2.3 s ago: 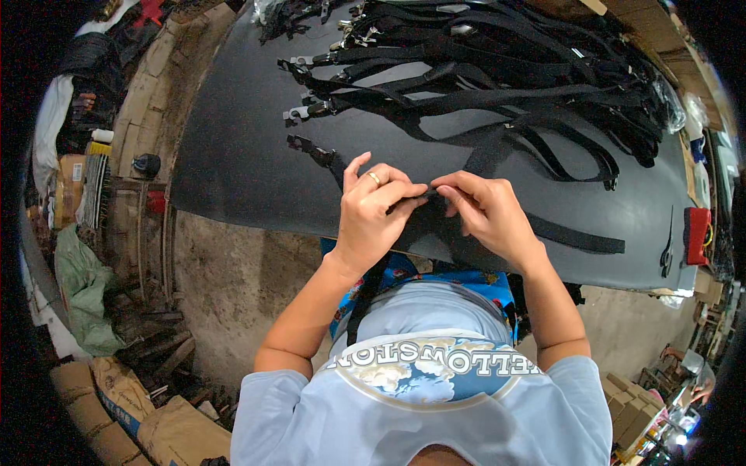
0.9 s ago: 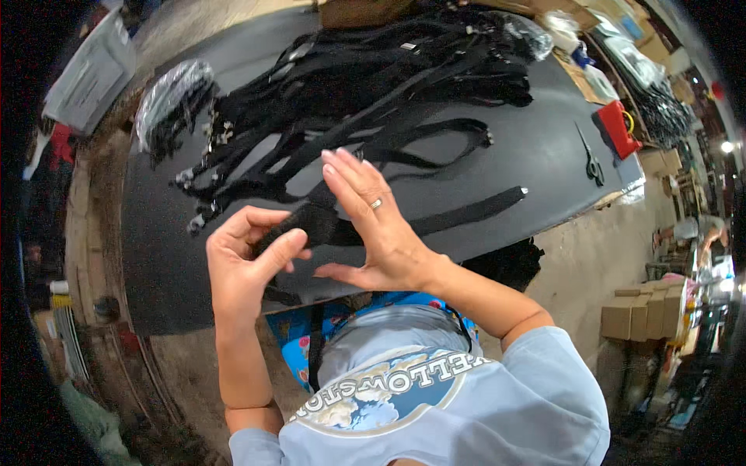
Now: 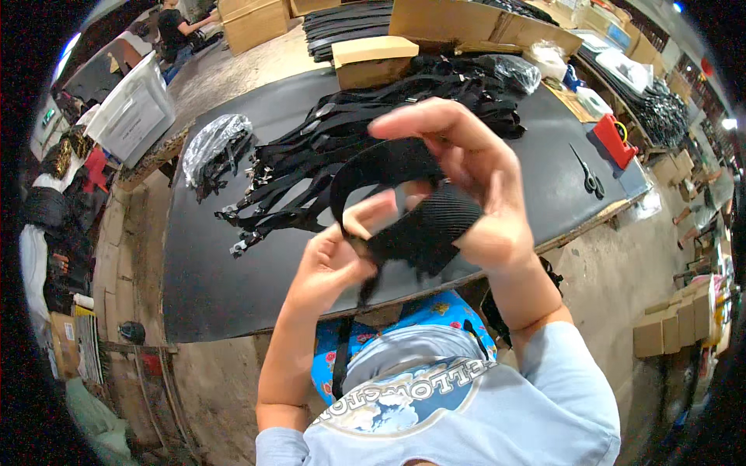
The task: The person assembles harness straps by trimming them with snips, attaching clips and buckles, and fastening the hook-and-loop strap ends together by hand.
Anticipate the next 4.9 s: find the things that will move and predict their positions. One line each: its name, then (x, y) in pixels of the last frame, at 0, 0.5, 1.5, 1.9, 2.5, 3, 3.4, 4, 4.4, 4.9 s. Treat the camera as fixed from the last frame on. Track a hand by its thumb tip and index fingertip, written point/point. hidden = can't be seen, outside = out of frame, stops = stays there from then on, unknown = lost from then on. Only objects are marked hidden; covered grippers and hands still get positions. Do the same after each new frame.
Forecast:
black Y-shaped suspender strap with metal clips: (408, 221) (401, 167) (569, 322) (553, 316) (532, 325) hidden hidden hidden hidden hidden
black Y-shaped suspender strap with metal clips: (305, 207) (305, 207) (305, 207) (305, 207) (305, 207) (305, 207) (327, 191) (283, 184) (284, 209) (388, 237)
left hand: (377, 266)/(374, 231) (434, 166)/(414, 143) (451, 205)/(452, 187) (445, 214)/(445, 198) (436, 224)/(438, 202) (449, 222)/(450, 207) (319, 219)/(301, 196) (325, 229)/(303, 211) (212, 256)/(210, 248) (325, 255)/(313, 257)
right hand: (411, 210)/(388, 113) (448, 142)/(434, 91) (569, 313)/(563, 312) (552, 297)/(552, 299) (505, 326)/(529, 317) (503, 330)/(512, 321) (576, 277)/(571, 275) (452, 143)/(399, 158) (525, 114)/(506, 100) (557, 160)/(568, 164)

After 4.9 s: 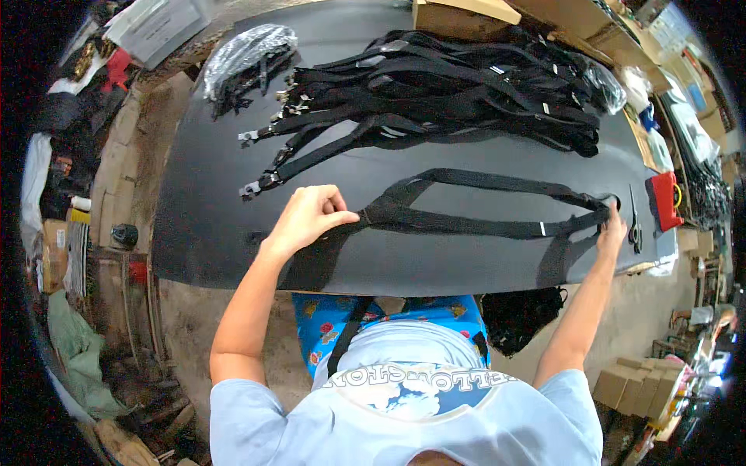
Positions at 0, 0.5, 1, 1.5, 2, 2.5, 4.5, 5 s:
black Y-shaped suspender strap with metal clips: (431, 219) (433, 225) (397, 226) (409, 220) (410, 211) (422, 211) (417, 212) (414, 215)
left hand: (353, 218)/(338, 215) (307, 209)/(303, 186) (479, 245)/(489, 210) (519, 239)/(514, 226) (525, 242)/(521, 234) (526, 244)/(527, 234) (427, 221)/(427, 191) (409, 197)/(423, 182)
right hand: (616, 199)/(622, 205) (597, 216)/(606, 216) (516, 232)/(525, 234) (526, 233)/(528, 233) (537, 235)/(535, 237) (537, 236)/(533, 242) (440, 230)/(438, 203) (437, 232)/(439, 210)

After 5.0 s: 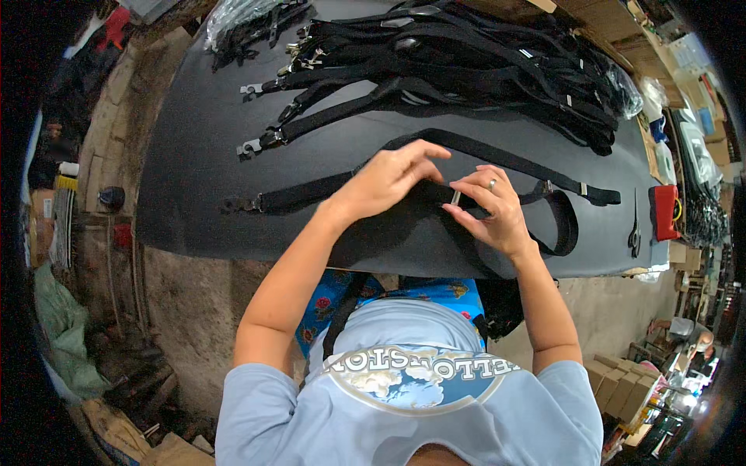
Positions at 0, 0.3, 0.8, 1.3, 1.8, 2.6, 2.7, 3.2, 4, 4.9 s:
black Y-shaped suspender strap with metal clips: (431, 189) (424, 188) (428, 187) (432, 185) (420, 185) (432, 190) (434, 190) (434, 190) (448, 198) (442, 207)
left hand: (427, 169)/(443, 154) (414, 145)/(430, 127) (418, 179)/(413, 174) (452, 198)/(444, 188) (386, 133)/(399, 122) (448, 202)/(450, 192) (450, 203)/(451, 190) (445, 197)/(444, 190) (442, 196)/(447, 187) (432, 198)/(439, 195)
right hand: (451, 208)/(455, 186) (450, 206)/(454, 186) (450, 205)/(455, 185) (450, 208)/(454, 185) (451, 205)/(458, 185) (458, 206)/(460, 183) (457, 205)/(458, 187) (455, 202)/(463, 200) (557, 208)/(545, 204) (587, 222)/(592, 216)

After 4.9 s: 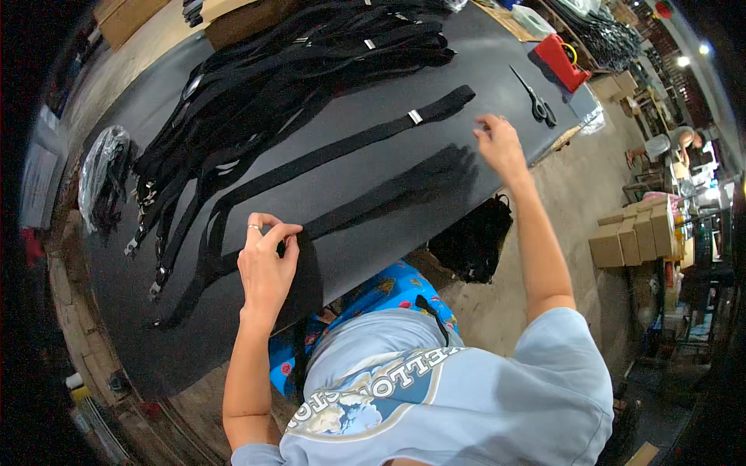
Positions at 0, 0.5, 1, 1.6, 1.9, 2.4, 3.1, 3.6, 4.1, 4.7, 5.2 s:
black Y-shaped suspender strap with metal clips: (326, 224) (325, 223) (320, 224) (329, 223) (328, 227) (329, 224) (329, 220) (327, 179) (344, 173) (339, 174) (335, 181)
left hand: (290, 236)/(293, 230) (292, 237)/(299, 221) (414, 204)/(420, 156) (447, 220)/(441, 151) (448, 220)/(447, 162) (457, 195)/(456, 158) (390, 134)/(392, 114) (311, 160)/(305, 150) (361, 161)/(355, 139) (421, 134)/(415, 117) (430, 134)/(422, 119)
right hand: (468, 136)/(470, 126) (359, 250)/(368, 186) (411, 207)/(428, 154) (454, 161)/(450, 145) (469, 158)/(467, 149) (474, 155)/(468, 145) (487, 142)/(467, 130) (429, 107)/(427, 100) (438, 131)/(436, 122) (444, 126)/(443, 123) (431, 112)/(435, 124)

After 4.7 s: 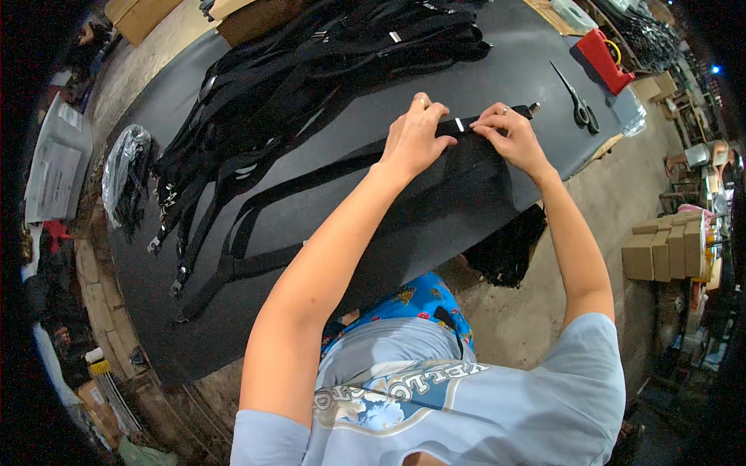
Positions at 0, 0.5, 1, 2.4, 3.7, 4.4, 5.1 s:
black Y-shaped suspender strap with metal clips: (361, 181) (358, 186) (355, 188) (298, 224) (282, 243) (282, 242) (288, 242)
left hand: (453, 138)/(447, 119) (463, 138)/(455, 120) (464, 140)/(460, 123) (313, 188)/(308, 178) (310, 197)/(305, 182) (308, 188)/(315, 190) (308, 194)/(312, 191)
right hand: (478, 129)/(477, 126) (465, 112)/(469, 126) (470, 116)/(472, 127) (499, 87)/(490, 93) (331, 179)/(320, 161) (330, 186)/(318, 165) (333, 190)/(321, 171)

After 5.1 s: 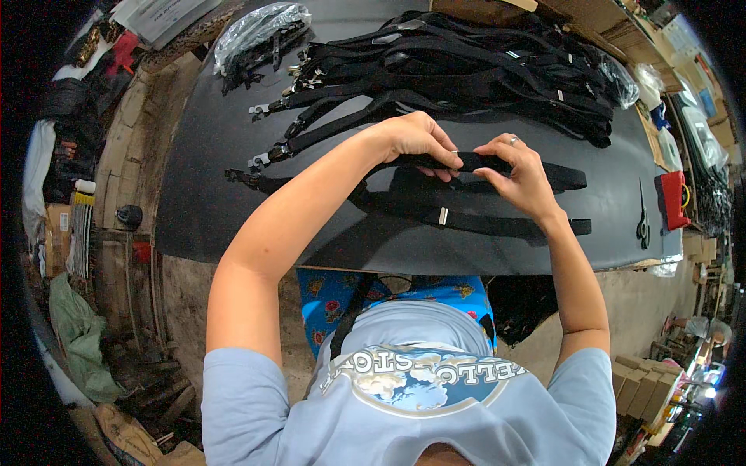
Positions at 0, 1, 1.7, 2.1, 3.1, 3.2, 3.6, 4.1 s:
black Y-shaped suspender strap with metal clips: (425, 186) (434, 194) (436, 188) (447, 181) (446, 195) stops
left hand: (458, 162)/(455, 162) (446, 165)/(455, 151) (428, 157)/(427, 146) (412, 159)/(420, 142) (424, 165)/(435, 151) (420, 163)/(430, 150) (418, 163)/(427, 150) (443, 155)/(445, 145)
right hand: (481, 172)/(482, 152) (455, 167)/(463, 164) (521, 154)/(497, 150) (585, 185)/(582, 183) (590, 181)/(591, 181) (590, 181)/(593, 180) (593, 181)/(595, 180) (579, 170)/(580, 163)

